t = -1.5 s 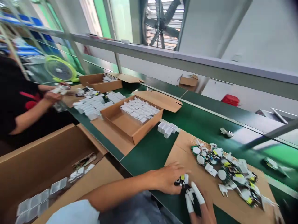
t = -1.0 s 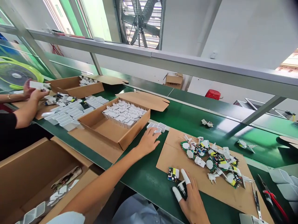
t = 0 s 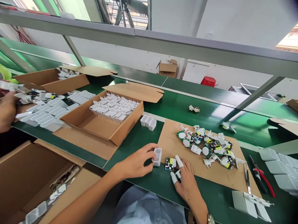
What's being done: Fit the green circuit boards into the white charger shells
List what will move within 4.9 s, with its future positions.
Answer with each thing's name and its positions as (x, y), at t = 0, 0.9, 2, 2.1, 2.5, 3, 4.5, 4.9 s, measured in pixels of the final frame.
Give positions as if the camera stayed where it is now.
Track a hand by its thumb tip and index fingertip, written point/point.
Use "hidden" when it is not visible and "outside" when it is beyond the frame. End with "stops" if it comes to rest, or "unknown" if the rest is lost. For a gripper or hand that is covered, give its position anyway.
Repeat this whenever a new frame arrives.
green circuit board with white plug: (171, 164) (168, 175) (161, 174) (161, 173) (160, 174) (160, 173) hidden hidden
white charger shell: (157, 156) (158, 173) (153, 174) (153, 174) (152, 174) (153, 173) (166, 175) hidden
left hand: (151, 163)/(154, 165) (159, 183)/(162, 160) (157, 180)/(162, 160) stops
right hand: (176, 171)/(176, 156) (173, 185)/(177, 170) (168, 184)/(165, 167) (168, 184)/(165, 167) (167, 183)/(164, 166) (167, 183)/(162, 165) (154, 178)/(158, 175) unknown

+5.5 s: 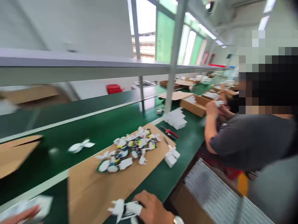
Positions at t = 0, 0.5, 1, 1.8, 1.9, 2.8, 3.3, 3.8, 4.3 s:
green circuit board with white plug: hidden hidden hidden (125, 211) (124, 211) (120, 216) (120, 218) (117, 215) (114, 212)
white charger shell: hidden hidden hidden (129, 211) (129, 211) (125, 216) (125, 218) outside (121, 222)
green circuit board with white plug: (79, 147) (79, 147) (57, 154) (115, 153) (117, 155) hidden hidden hidden hidden

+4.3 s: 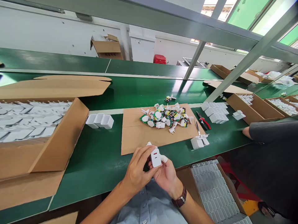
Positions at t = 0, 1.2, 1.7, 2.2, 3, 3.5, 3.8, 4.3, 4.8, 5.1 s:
green circuit board with white plug: (153, 150) (147, 156) (144, 156) (142, 156) (134, 155) (138, 155) (139, 155) (143, 149) (150, 147) (150, 148)
white charger shell: (156, 158) (150, 158) (146, 157) (144, 157) (134, 162) (138, 162) (140, 163) (140, 162) (130, 163) (111, 158)
metal tweezers: (197, 127) (197, 127) (197, 127) (205, 120) (147, 146) (146, 145) (147, 145) (142, 142) stops
right hand: (156, 155)/(153, 155) (147, 167)/(148, 153) (205, 122)/(205, 119) (206, 122)/(208, 123) (137, 168)/(131, 159) (140, 166)/(136, 156) (143, 165)/(138, 155) (146, 152)/(144, 151) (153, 140)/(151, 139) (154, 139)/(150, 139)

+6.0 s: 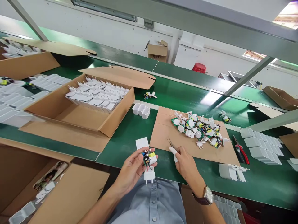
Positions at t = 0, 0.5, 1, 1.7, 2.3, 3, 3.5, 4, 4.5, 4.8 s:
green circuit board with white plug: (149, 159) (153, 161) (155, 167) (156, 169) (156, 171) (151, 174) (150, 174) (152, 175) stops
metal tweezers: (172, 146) (183, 151) (183, 176) (184, 181) (181, 184) (177, 185) (175, 185) (176, 183) (175, 181) (174, 178)
left hand: (144, 153)/(149, 149) (151, 165)/(150, 147) (150, 166)/(157, 155) (154, 180)/(156, 155) (155, 183)/(157, 157) (150, 190)/(153, 161) (148, 192)/(150, 159) (151, 192)/(151, 160) stops
right hand: (178, 156)/(171, 151) (184, 153)/(182, 148) (169, 172)/(168, 171) (167, 176)/(166, 176) (167, 180)/(164, 178) (165, 182)/(160, 182) (162, 183)/(158, 180) (161, 179)/(156, 179) stops

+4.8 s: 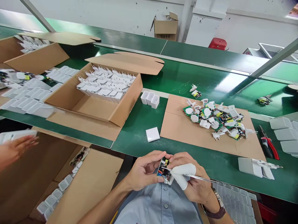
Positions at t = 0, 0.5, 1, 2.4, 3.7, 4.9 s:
green circuit board with white plug: (164, 169) (164, 166) (161, 161) (176, 150) (168, 154) (163, 158)
white charger shell: (153, 134) (153, 134) (153, 134) (162, 146) (157, 151) (161, 157)
metal tweezers: (190, 176) (190, 178) (190, 133) (188, 130) stops
left hand: (163, 184)/(164, 154) (162, 181)/(162, 152) (159, 174)/(159, 148) (163, 154)/(165, 135) (158, 139)/(162, 144) (161, 142)/(170, 152)
right hand: (174, 172)/(169, 173) (181, 175)/(179, 178) (193, 140)/(189, 129) (182, 159)/(189, 146) (176, 162)/(180, 145) (178, 163)/(171, 155)

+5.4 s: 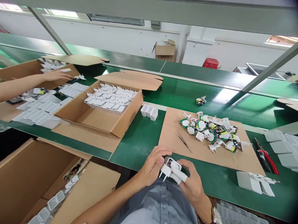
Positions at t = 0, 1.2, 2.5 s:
green circuit board with white plug: (169, 167) (175, 155) (172, 160)
left hand: (162, 158)/(172, 155) (174, 169)/(175, 151) (168, 168)/(169, 150)
right hand: (177, 173)/(172, 168) (178, 161)/(174, 160) (178, 170)/(171, 161)

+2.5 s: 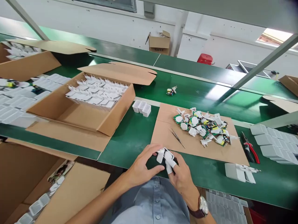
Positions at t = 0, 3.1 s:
left hand: (161, 165)/(162, 147) (152, 94)/(150, 89)

